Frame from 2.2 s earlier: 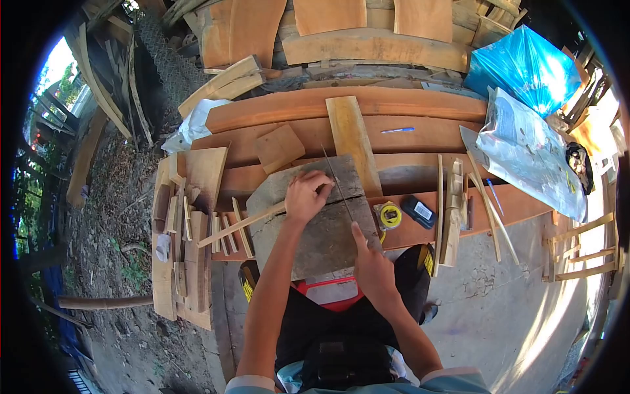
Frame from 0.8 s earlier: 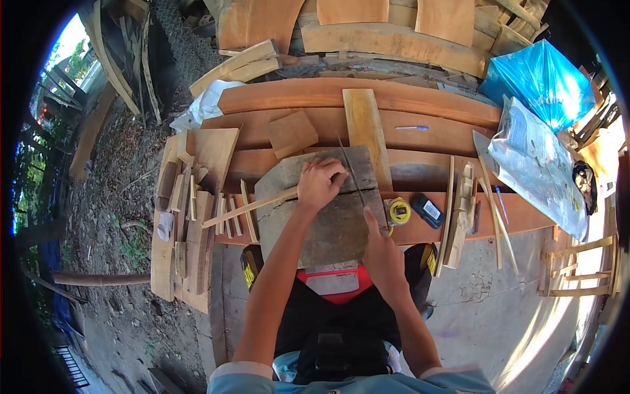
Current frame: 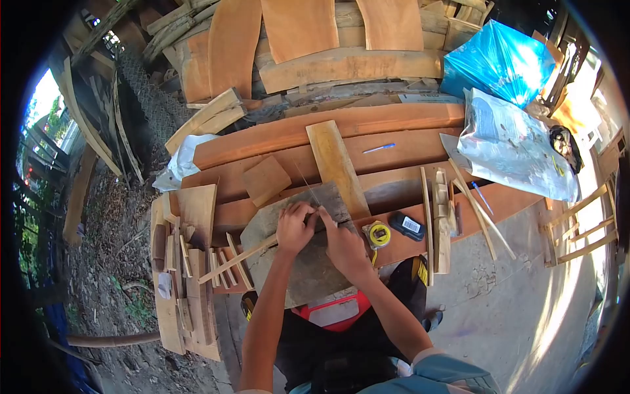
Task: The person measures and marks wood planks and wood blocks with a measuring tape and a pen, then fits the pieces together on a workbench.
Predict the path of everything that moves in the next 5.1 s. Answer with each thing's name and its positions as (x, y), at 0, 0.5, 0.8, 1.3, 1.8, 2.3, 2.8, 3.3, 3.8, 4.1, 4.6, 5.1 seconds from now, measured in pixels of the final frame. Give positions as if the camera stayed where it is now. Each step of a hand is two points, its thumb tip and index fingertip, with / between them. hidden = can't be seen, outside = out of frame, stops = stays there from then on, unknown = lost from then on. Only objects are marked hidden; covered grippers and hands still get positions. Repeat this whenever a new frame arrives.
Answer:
long thin wooden strip: (256, 249) (257, 246) (255, 248) (257, 248) (261, 247) (260, 247) (261, 245) (270, 263) hidden hidden hidden (287, 269)
long metal file with pale handle: (314, 197) (334, 231) (327, 222) (325, 237) (321, 208) (328, 220) (324, 215) (336, 220) hidden hidden hidden (342, 230)
wooden-handled chisel: hidden hidden hidden hidden hidden hidden hidden (390, 339) (390, 339) (390, 338) (464, 333) (480, 220)
left hand: (316, 215)/(311, 214) (314, 212)/(310, 212) (314, 214)/(311, 214) (313, 210)/(309, 212) (316, 214)/(312, 214) (313, 217)/(311, 218) (314, 215)/(312, 216) (311, 213)/(319, 198) (335, 219)/(335, 195) (364, 210)/(364, 187) (342, 216)/(334, 189) (326, 211)/(330, 195)
right hand: (338, 245)/(327, 214) (353, 273)/(344, 243) (353, 270)/(342, 238) (351, 296)/(337, 267) (345, 249)/(334, 220) (347, 252)/(336, 223) (343, 252)/(334, 222) (336, 255)/(339, 228) (402, 336)/(403, 334) (388, 324)/(386, 328) (453, 329)/(453, 330) (475, 245)/(481, 229)

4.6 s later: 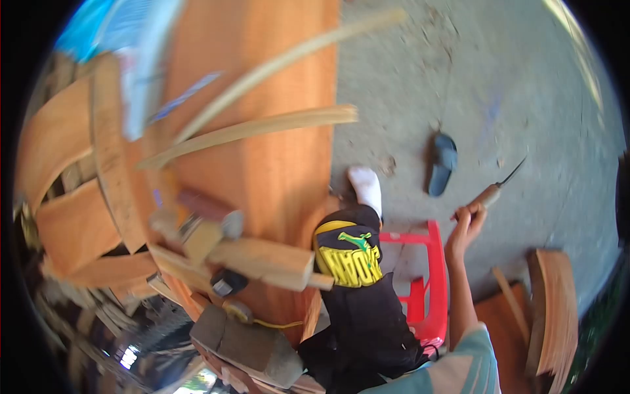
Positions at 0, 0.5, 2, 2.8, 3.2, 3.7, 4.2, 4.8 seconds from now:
long thin wooden strip: hidden outside (251, 379) (239, 377) stops
long metal file with pale handle: hidden (225, 362) (240, 388) (217, 375) (215, 378) (195, 358) (218, 371) (220, 381)
wooden-handled chisel: (491, 192) (188, 215) (199, 244) stops
left hand: (214, 352)/(194, 347) (210, 367)/(197, 365) (216, 363)/(215, 361) (206, 356)/(206, 357) (205, 355)/(206, 356) (209, 355)/(210, 356) stops
right hand: (467, 207)/(467, 209) (249, 243)/(202, 224) outside (241, 384)/(217, 379) (237, 385)/(218, 386) (216, 364)/(196, 361) (247, 383)/(227, 375) (258, 392)/(234, 390)

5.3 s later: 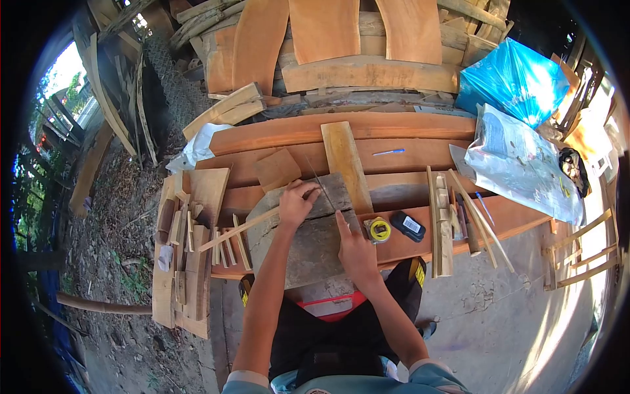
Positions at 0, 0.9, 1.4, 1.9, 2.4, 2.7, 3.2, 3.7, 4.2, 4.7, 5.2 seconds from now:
long metal file with pale handle: (331, 202) (326, 193) (329, 200) (328, 203) (321, 186) (323, 191) (338, 216) (327, 197) (333, 203) (334, 204) (324, 190)
right hand: (346, 242)/(341, 211) (341, 233)/(336, 202) (346, 240)/(339, 210) (345, 247)/(338, 217) (338, 228)/(332, 197) (341, 234)/(335, 202) (354, 256)/(347, 223) (333, 224)/(325, 195) (346, 243)/(342, 213) (342, 241)/(339, 211) (336, 226)/(332, 195)

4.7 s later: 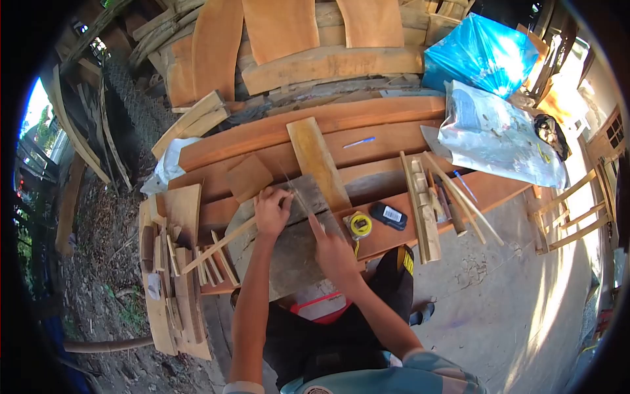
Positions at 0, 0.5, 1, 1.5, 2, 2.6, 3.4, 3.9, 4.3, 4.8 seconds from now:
long metal file with pale handle: (308, 209) (296, 195) (323, 236) (324, 222) (318, 217) (302, 206) (307, 214) (301, 205) (306, 214) (313, 221)
right hand: (322, 244)/(314, 215) (314, 230)/(305, 199) (352, 283)/(343, 254) (344, 262)/(341, 231) (336, 250)/(330, 223) (320, 241)/(311, 211) (330, 256)/(320, 226) (323, 244)/(311, 213) (332, 254)/(321, 225) (337, 258)/(326, 229)

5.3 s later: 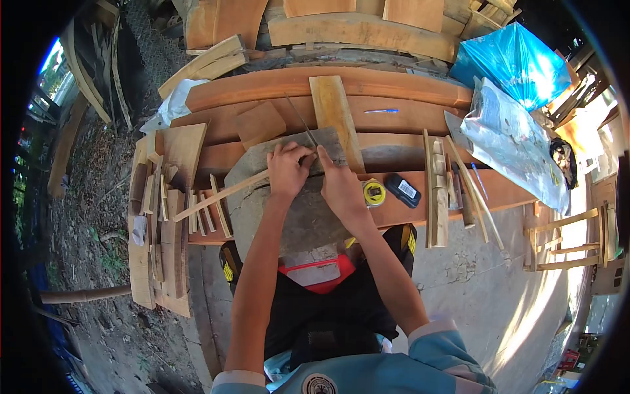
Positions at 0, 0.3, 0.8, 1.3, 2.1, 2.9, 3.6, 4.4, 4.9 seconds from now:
long metal file with pale handle: (315, 144) (323, 157) (315, 143) (357, 189) (343, 185) (322, 159) (335, 181) (318, 146) (334, 178)
right hand: (330, 177)/(324, 147) (337, 198)/(330, 160) (330, 177)/(322, 146) (373, 246)/(374, 213) (366, 240)/(362, 205) (343, 210)/(336, 173) (354, 235)/(349, 196) (335, 187)/(330, 151) (344, 222)/(340, 188)

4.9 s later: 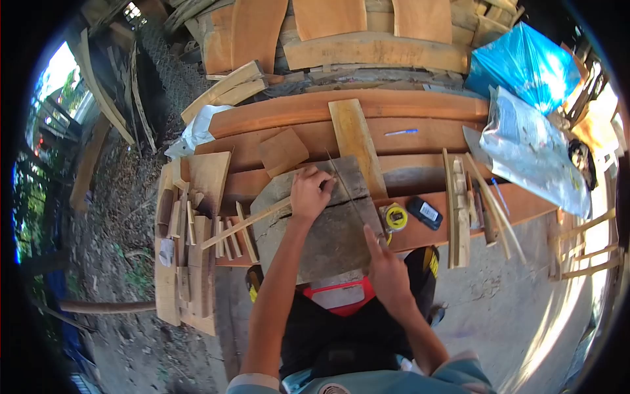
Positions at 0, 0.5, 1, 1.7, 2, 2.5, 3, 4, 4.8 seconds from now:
long thin wooden strip: (268, 211) (267, 211) (257, 204) (254, 203) (254, 205) (256, 205) (257, 204) stops
long metal file with pale handle: (355, 208) (348, 194) (334, 182) (342, 197) (325, 164) (342, 194) (321, 157) (337, 185) (349, 201)
left hand: (331, 181)/(329, 181) (332, 184)/(331, 185) (322, 173)/(320, 170) (320, 174)/(318, 173) (322, 175)/(320, 174) (322, 174)/(320, 172) (321, 173)/(320, 171) (321, 175)/(319, 173) (325, 177)/(323, 177)
right hand: (366, 249)/(361, 218) (362, 235)/(357, 202) (349, 218)/(343, 187) (356, 230)/(348, 197) (340, 202)/(333, 168) (354, 228)/(346, 194) (341, 196)/(332, 165) (346, 218)/(340, 186) (365, 241)/(370, 237)

